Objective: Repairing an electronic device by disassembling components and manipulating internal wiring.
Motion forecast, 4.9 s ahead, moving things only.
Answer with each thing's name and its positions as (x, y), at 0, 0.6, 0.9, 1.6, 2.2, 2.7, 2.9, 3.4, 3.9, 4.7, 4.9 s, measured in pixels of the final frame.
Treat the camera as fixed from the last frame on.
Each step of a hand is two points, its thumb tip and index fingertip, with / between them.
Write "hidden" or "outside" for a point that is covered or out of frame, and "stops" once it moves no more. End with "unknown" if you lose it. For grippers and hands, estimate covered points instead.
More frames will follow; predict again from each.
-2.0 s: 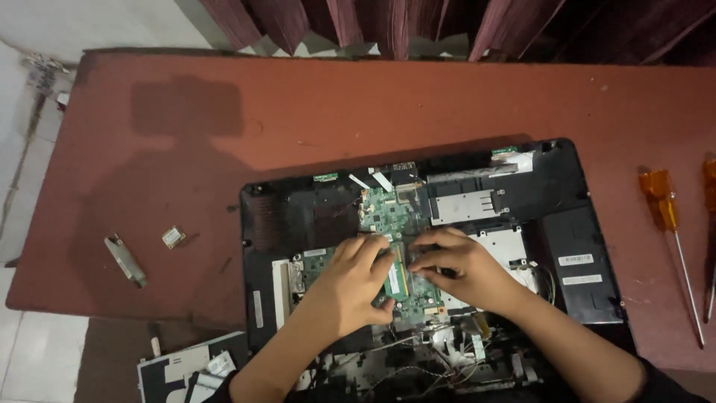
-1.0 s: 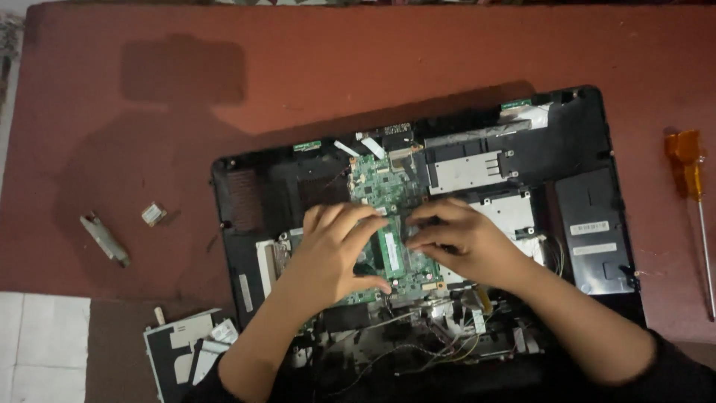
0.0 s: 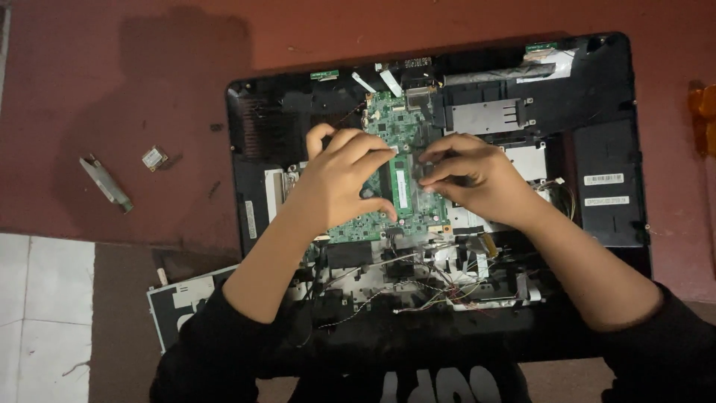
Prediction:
left hand: (399, 214)/(391, 155) (397, 199)/(394, 154) (394, 195)/(398, 161) (397, 202)/(382, 155) (390, 213)/(384, 160) (388, 213)/(384, 159) (392, 210)/(384, 159) stops
right hand: (427, 188)/(423, 185) (426, 188)/(423, 186) (425, 188)/(426, 186) (425, 189)/(426, 187) (426, 191)/(425, 187) (426, 190)/(426, 188) (427, 188)/(424, 186) (430, 190)/(425, 186) (421, 215)/(404, 211) (432, 190)/(419, 185) (430, 189)/(419, 186)

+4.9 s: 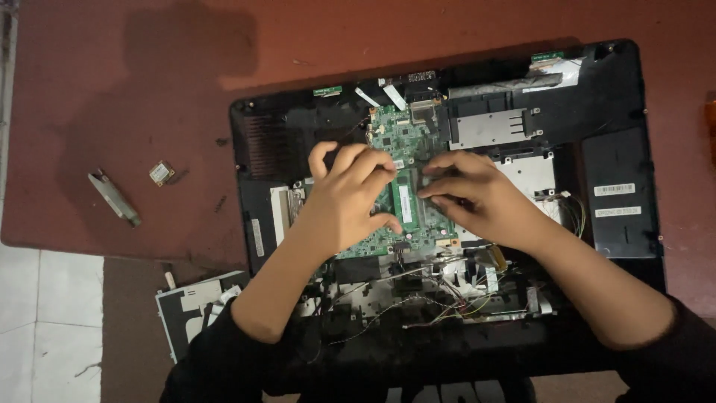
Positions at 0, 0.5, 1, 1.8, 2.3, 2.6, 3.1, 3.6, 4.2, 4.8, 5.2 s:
small wireless card with white label: (161, 172) (161, 172) (161, 172) (162, 176) (119, 173) (125, 187) (372, 215) (348, 180) (325, 145) (262, 322) (290, 328)
long screwdriver with orange handle: (712, 146) (712, 146) (712, 146) (712, 146) (712, 146) (712, 146) (712, 146) (712, 146) outside (319, 98) (219, 131)
green RAM module: (405, 200) (404, 200) (381, 193) stops
left hand: (403, 224)/(390, 178) (401, 210)/(388, 182) (231, 207)/(228, 166) (132, 189)/(150, 166) (125, 188)/(75, 172) (111, 207)/(54, 187) (365, 246)/(368, 207) (435, 242)/(457, 222) (312, 161)/(320, 155) (256, 340)/(249, 327) (278, 341)/(271, 332)
right hand: (439, 201)/(428, 198) (436, 198)/(425, 195) (438, 189)/(422, 175) (456, 189)/(438, 169) unknown

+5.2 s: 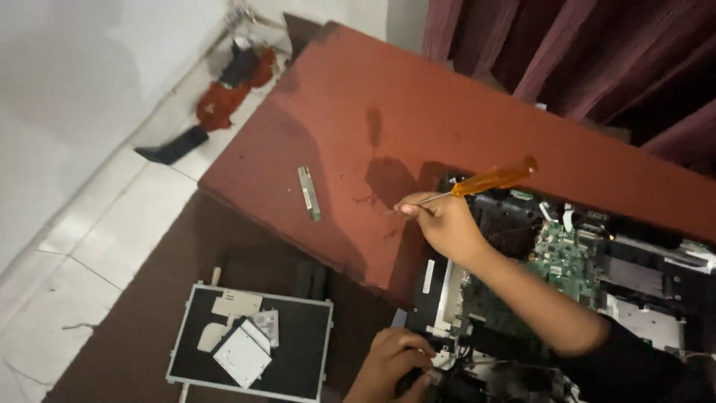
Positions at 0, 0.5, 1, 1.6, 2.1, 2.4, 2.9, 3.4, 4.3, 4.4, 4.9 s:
small wireless card with white label: (433, 374) (429, 363) (430, 364) (431, 366) (428, 365) stops
long screwdriver with orange handle: (456, 191) (458, 205) (460, 207) (456, 210) (458, 217) (463, 218) (454, 235) (453, 255) (453, 248) (453, 243) (458, 242)
left hand: (428, 381)/(428, 370) (423, 370)/(423, 359) (425, 370)/(424, 358) (425, 372)/(426, 361) (424, 371)/(424, 363) (423, 370)/(422, 363) stops
right hand: (411, 211)/(406, 213) (421, 220)/(425, 231) (419, 220)/(416, 225) (415, 221)/(422, 233) (412, 225)/(410, 228) (414, 225)/(408, 226) (412, 233)/(404, 229) (417, 236)/(406, 232) (421, 239)/(406, 236) (425, 240)/(409, 236) (420, 237)/(409, 233)

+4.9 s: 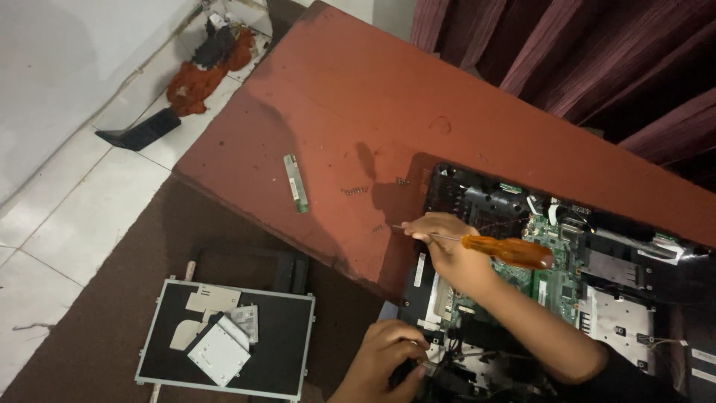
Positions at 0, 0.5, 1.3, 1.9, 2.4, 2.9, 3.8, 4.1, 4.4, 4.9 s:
small wireless card with white label: (428, 365) (468, 301) (583, 256) (591, 255) (598, 254) (588, 252) (600, 256) (591, 260) (592, 260) (597, 261)
long screwdriver with orange handle: (463, 241) outside outside outside outside outside outside outside stops
tiny screw: (389, 226) (505, 273) (624, 298) (620, 302) (618, 304) (617, 306) (620, 310) (615, 310) stops
left hand: (421, 372)/(422, 364) (456, 313)/(453, 300) (556, 264)/(575, 249) (589, 266)/(597, 260) (588, 281)/(577, 280) (572, 268)/(578, 241) (575, 267)/(592, 248) (574, 272)/(580, 254) (573, 271)/(582, 253) (581, 274)/(589, 256)
right hand: (423, 236)/(413, 232) (598, 287)/(573, 281) (698, 334)/(677, 326) (690, 333)/(668, 327) (694, 335)/(672, 329) (685, 331)/(666, 327) (688, 335)/(669, 330) (687, 329)/(663, 325) stops

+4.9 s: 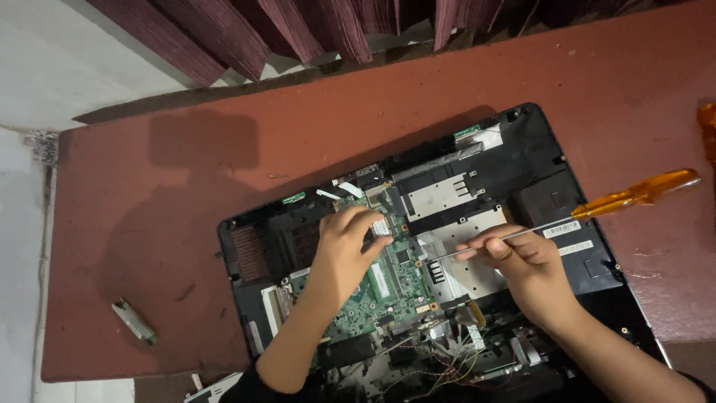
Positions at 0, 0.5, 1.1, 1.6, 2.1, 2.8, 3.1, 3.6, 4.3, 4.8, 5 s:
long screwdriver with orange handle: (572, 215) (573, 215) (569, 207) (574, 209) (573, 206) (556, 205) (558, 207) (567, 219) (577, 234) (612, 211) (585, 201)
tiny screw: (426, 261) (428, 259) (423, 257) (428, 253) (436, 253) (426, 254) (427, 254) (422, 262) (422, 260) (436, 227) (420, 227)
left hand: (390, 237)/(384, 217) (388, 233)/(379, 210) (396, 238)/(399, 230) (417, 248)/(412, 245) (444, 293)/(427, 280) (431, 260)/(429, 248) (427, 254)/(428, 254) (430, 263)/(415, 264) (430, 261)/(417, 263) (361, 226)/(372, 211) (363, 225)/(368, 220)
right hand: (492, 237)/(474, 243) (492, 236)/(474, 243) (494, 226)/(476, 232) (496, 227)/(476, 232) (505, 229)/(487, 234) (488, 224)/(468, 230) (486, 225)/(466, 231) (482, 240)/(464, 242) (477, 250)/(461, 255) (511, 220)/(494, 225) (487, 211)/(472, 219)

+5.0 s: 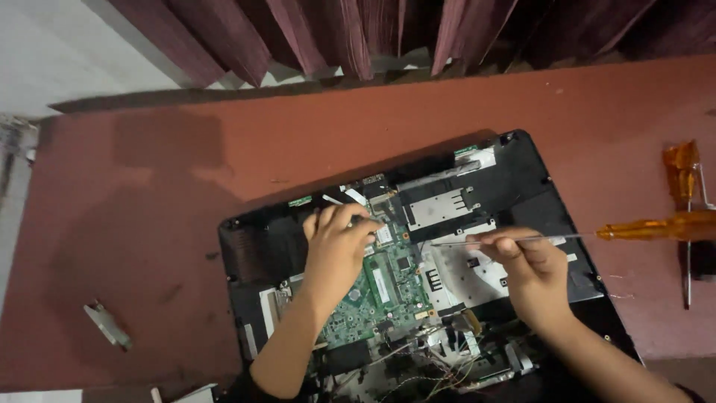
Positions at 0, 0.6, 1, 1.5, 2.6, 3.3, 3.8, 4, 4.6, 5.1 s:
long screwdriver with orange handle: (595, 234) (461, 225) (452, 220) (442, 238) (426, 241) (428, 242) (439, 252) (439, 249) (390, 233) (401, 247)
tiny screw: (432, 244) (387, 244) (383, 244) hidden hidden hidden hidden hidden hidden hidden
left hand: (372, 237)/(377, 232) (357, 244)/(371, 243) (356, 246)/(374, 242) (357, 243)/(369, 245) (358, 245)/(376, 241) (358, 246)/(379, 239) (362, 245)/(379, 240) (379, 246)/(376, 242) (385, 248)/(382, 239) (380, 246)/(381, 238)
right hand: (500, 234)/(484, 241) (412, 236)/(398, 241) (412, 232)/(396, 238) (408, 245)/(394, 240) (400, 253)/(378, 244) (396, 252)/(391, 243) (409, 251)/(390, 244) (400, 258)/(396, 248) (398, 225)/(439, 143) (427, 243)/(425, 211)

